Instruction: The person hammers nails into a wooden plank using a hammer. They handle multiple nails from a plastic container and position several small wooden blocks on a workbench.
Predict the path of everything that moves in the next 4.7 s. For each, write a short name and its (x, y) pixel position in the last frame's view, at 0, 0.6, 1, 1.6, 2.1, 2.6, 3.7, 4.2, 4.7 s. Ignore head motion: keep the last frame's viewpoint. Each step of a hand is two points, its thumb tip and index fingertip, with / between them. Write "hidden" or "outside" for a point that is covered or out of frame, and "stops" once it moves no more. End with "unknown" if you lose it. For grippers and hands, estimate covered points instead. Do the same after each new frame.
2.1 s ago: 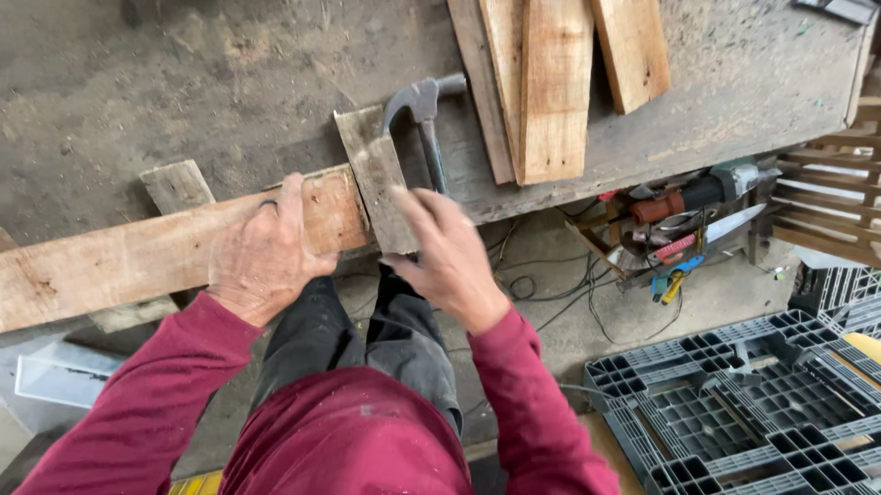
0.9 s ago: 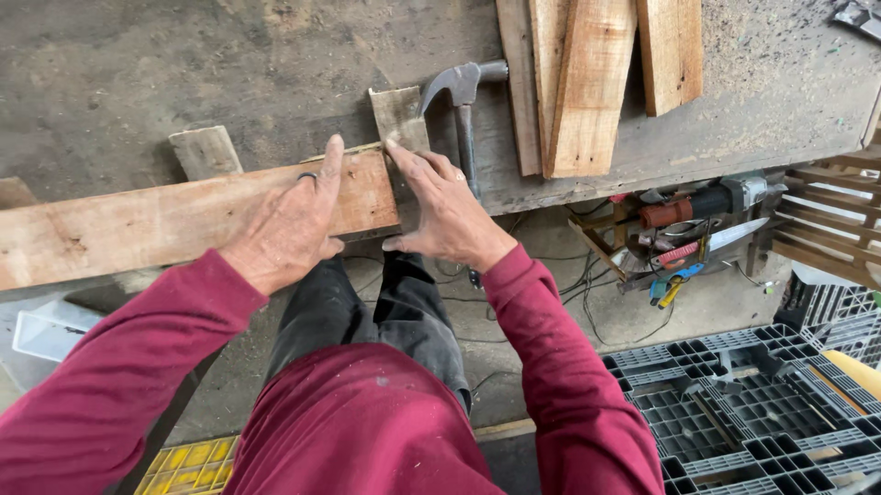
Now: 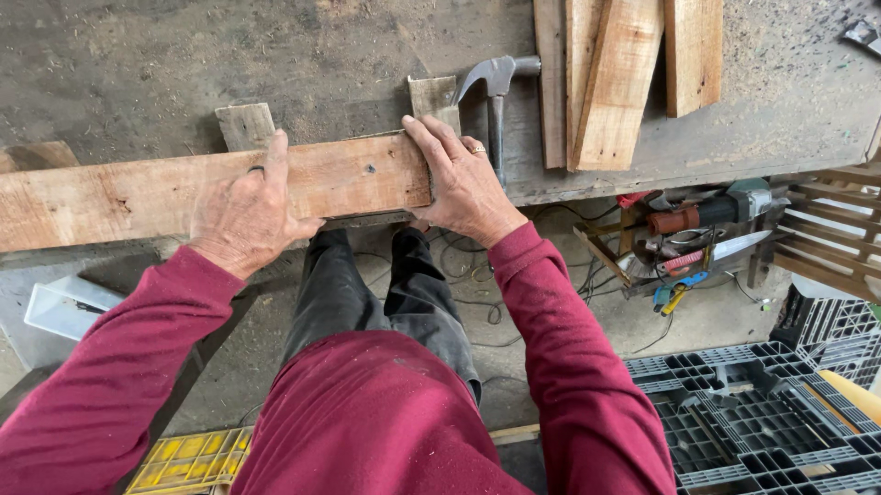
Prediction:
long reddish wooden plank: (186, 195) (206, 196) (202, 202) (199, 199) (205, 203) (248, 196) (187, 198) stops
claw hammer: (496, 132) (496, 132) (496, 132) (496, 132) (496, 132) (496, 132) (496, 132) (506, 160) (470, 261)
left hand: (320, 229)/(273, 129) (162, 251)/(120, 167) (172, 255)/(129, 171) (361, 220)/(326, 138) (359, 225)/(347, 133) (395, 228)/(373, 127) (344, 171)/(363, 157) (350, 163)/(360, 163) (379, 139)/(386, 145)
right hand: (409, 224)/(407, 118) (410, 223)/(404, 127) (408, 224)/(403, 127) (413, 223)/(403, 125) (418, 228)/(419, 115) (423, 213)/(434, 131) (485, 190)/(520, 157) (485, 202)/(502, 194) (434, 313)/(438, 317)

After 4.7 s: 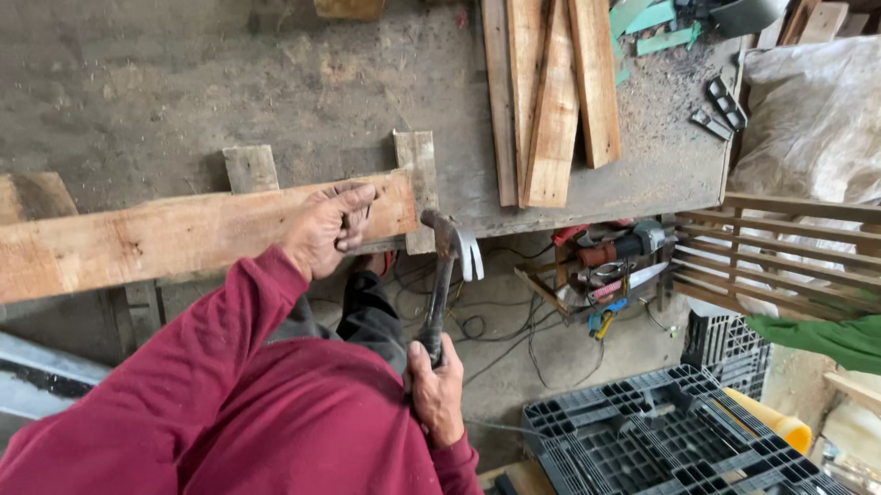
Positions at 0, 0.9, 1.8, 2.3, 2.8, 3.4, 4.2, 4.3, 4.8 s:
long reddish wooden plank: (193, 235) (193, 235) (199, 239) (182, 243) (181, 238) (175, 249) stops
claw hammer: (442, 292) (452, 285) (447, 276) (431, 268) (434, 259) (423, 270) (426, 283) (427, 282) (457, 312)
bunch of dark nails: (350, 220) (378, 205) (347, 178) (330, 166) (329, 160) (336, 169) (353, 220) (357, 219) (341, 192)
left hand: (367, 186)/(372, 192) (398, 205)/(403, 193) (354, 166)/(359, 162) (337, 159)/(338, 152) (334, 154)/(337, 153) (359, 167)/(357, 169) (374, 222)/(377, 209) (376, 224)/(377, 214) (348, 201)/(357, 196)
right hand: (414, 340)/(417, 345) (433, 336)/(429, 337) (436, 316)/(434, 323) (423, 300)/(429, 319) (430, 296)/(433, 309) (420, 320)/(421, 330) (419, 324)/(425, 332) (426, 335)/(427, 345) (430, 362)/(430, 359)

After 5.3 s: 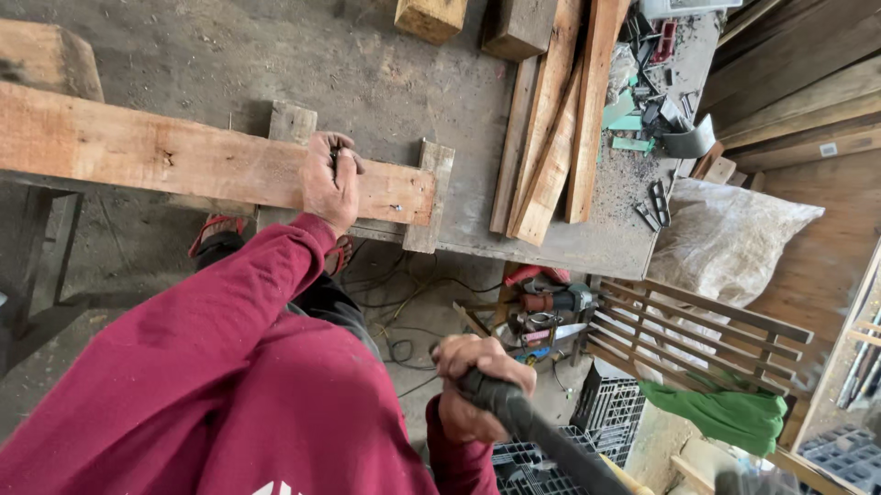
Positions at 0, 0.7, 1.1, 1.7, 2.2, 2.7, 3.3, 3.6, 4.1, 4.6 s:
long reddish wooden plank: (209, 162) (204, 162) (168, 182) (168, 182) (168, 182) (168, 182) (151, 191) (60, 151) (119, 161) (143, 173)
claw hammer: (564, 451) (433, 264) (438, 249) (313, 317) (310, 224) (312, 185) (289, 185) stops
square wooden block with dark stain: (45, 62) (45, 62) (45, 62) (45, 62) (45, 62) (45, 62) (45, 62) outside outside outside
pale wooden block: (209, 203) (209, 203) (209, 203) (209, 203) (209, 203) (209, 203) (209, 203) (209, 203) (209, 203) (202, 239)
bunch of dark nails: (335, 157) (333, 156) (342, 177) hidden hidden hidden hidden hidden hidden hidden
left hand: (341, 152)/(346, 146) (343, 149)/(345, 146) (355, 174)/(358, 170) (48, 217)/outside (61, 207)/(19, 194) (111, 279)/(90, 252) outside outside outside (76, 228)/(64, 150)
right hand: (482, 398)/(470, 360) (420, 307)/(414, 322) (420, 296)/(418, 312) (313, 369)/(328, 364) (284, 270)/(317, 259) (284, 251)/(323, 228) (45, 244)/(37, 240) outside (44, 185)/(31, 189) (213, 247)/(162, 227)

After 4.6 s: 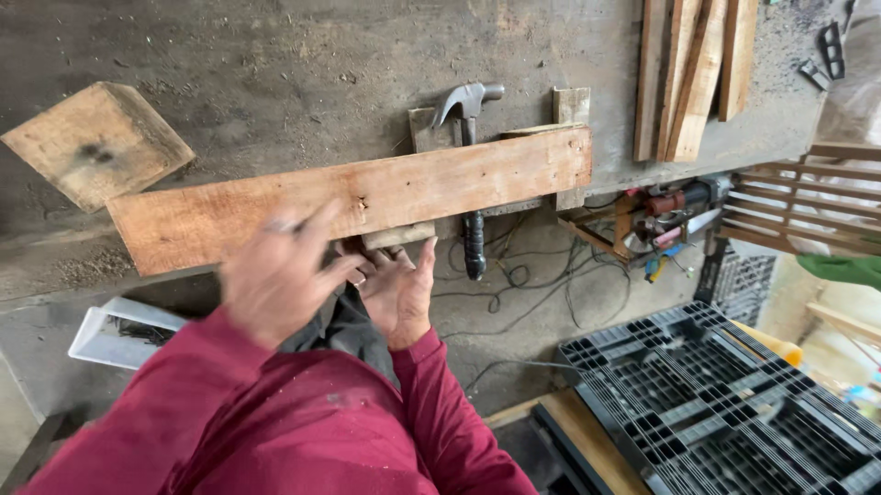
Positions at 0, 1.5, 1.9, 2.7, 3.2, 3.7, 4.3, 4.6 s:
long reddish wooden plank: (361, 197) (407, 186) (404, 189) (396, 162) (398, 159) (401, 178) stops
pale wooden block: (398, 234) (373, 179) (372, 172) (376, 217) (367, 217) (389, 185) (387, 180) (389, 144)
left hand: (349, 266)/(321, 203) (396, 234)/(389, 147) (394, 237)/(384, 152) (392, 199)/(390, 123) (397, 201)/(394, 121) (388, 227)/(380, 140) (383, 233)/(367, 154) (380, 227)/(371, 149)
right hand: (436, 243)/(381, 237) (429, 209)/(376, 197) (438, 212)/(379, 191) (400, 226)/(356, 207) (363, 249)/(426, 195) (375, 226)/(423, 191) (394, 209)/(411, 141) (391, 197)/(417, 136)

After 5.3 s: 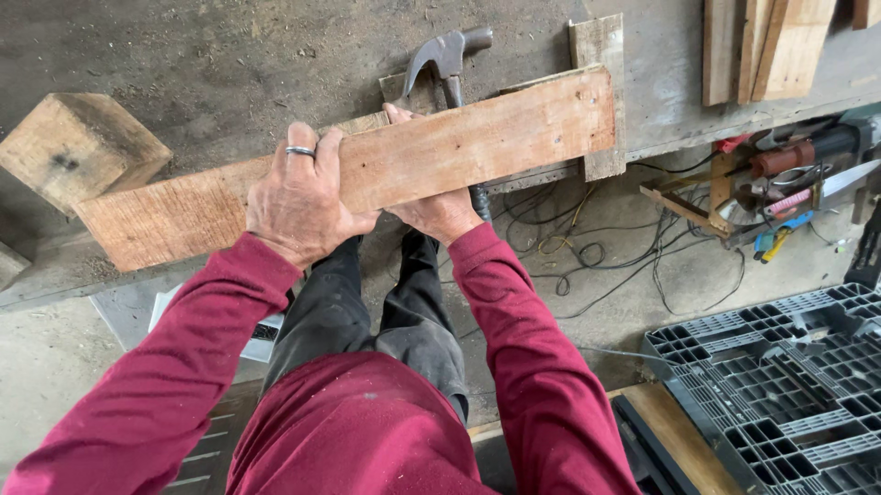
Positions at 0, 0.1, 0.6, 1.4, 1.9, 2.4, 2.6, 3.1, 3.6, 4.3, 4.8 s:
long reddish wooden plank: (361, 170) (362, 166) (365, 174) (373, 164) (375, 164) (366, 156) (361, 160) (337, 196) stops
claw hammer: (457, 117) (457, 117) (457, 117) (457, 117) (457, 117) (496, 179) (496, 221) (490, 319) (510, 291) (587, 220) (502, 272)
pale wooden block: (358, 128) (359, 125) (374, 134) (388, 123) (360, 157) stops
bunch of dark nails: hidden hidden hidden hidden hidden hidden hidden (308, 106) (386, 256) (466, 203) (331, 212)
left hand: (371, 215)/(334, 133) (378, 213)/(338, 131) (380, 226)/(354, 136) (390, 213)/(360, 119) (406, 223)/(359, 124) (394, 199)/(338, 128) (393, 198)/(340, 119) (339, 113)/(319, 89) (387, 219)/(411, 205) (450, 182)/(466, 186) (333, 190)/(346, 199)
right hand: (368, 189)/(391, 113) (367, 191)/(393, 109) (375, 196)/(403, 124) (382, 191)/(409, 109) (474, 221)/(501, 184) (496, 221)/(513, 193) (497, 262)/(511, 236) (482, 358)/(492, 342) (477, 331)/(489, 314) (552, 293)/(552, 267) (495, 318)/(498, 301)

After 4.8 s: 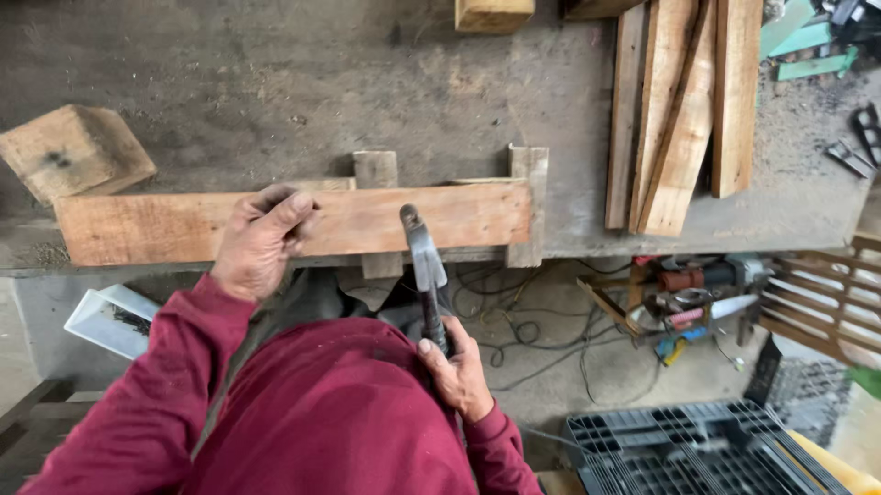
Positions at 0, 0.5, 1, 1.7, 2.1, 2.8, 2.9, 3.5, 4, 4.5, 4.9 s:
long reddish wooden plank: (314, 223) (314, 223) (314, 223) (314, 223) (314, 223) (289, 214) (288, 216) (286, 215) (279, 220) (282, 219) (270, 230)
claw hammer: (429, 296) (397, 301) (427, 293) (391, 305) (373, 300) (402, 299) (401, 305) (406, 304) (446, 395) outside (397, 302)
bunch of dark nails: (292, 220) (323, 215) (326, 221) (338, 220) (332, 217) hidden hidden hidden hidden hidden hidden
left hand: (298, 201)/(307, 212) (342, 219)/(346, 209) (341, 222)/(341, 210) (348, 222)/(352, 211) (341, 217)/(350, 208) (325, 183)/(325, 169) (316, 179)/(319, 164) (309, 178)/(305, 166) (300, 175)/(292, 165) stops
right hand: (421, 343)/(427, 330) (374, 348)/(382, 346) (410, 340)/(411, 344) (383, 361)/(391, 354) (371, 352)/(384, 353) (392, 347)/(402, 354) (390, 347)/(400, 354) (398, 347)/(401, 352) (370, 484)/(381, 402) (378, 471)/(388, 421) (385, 358)/(396, 356)

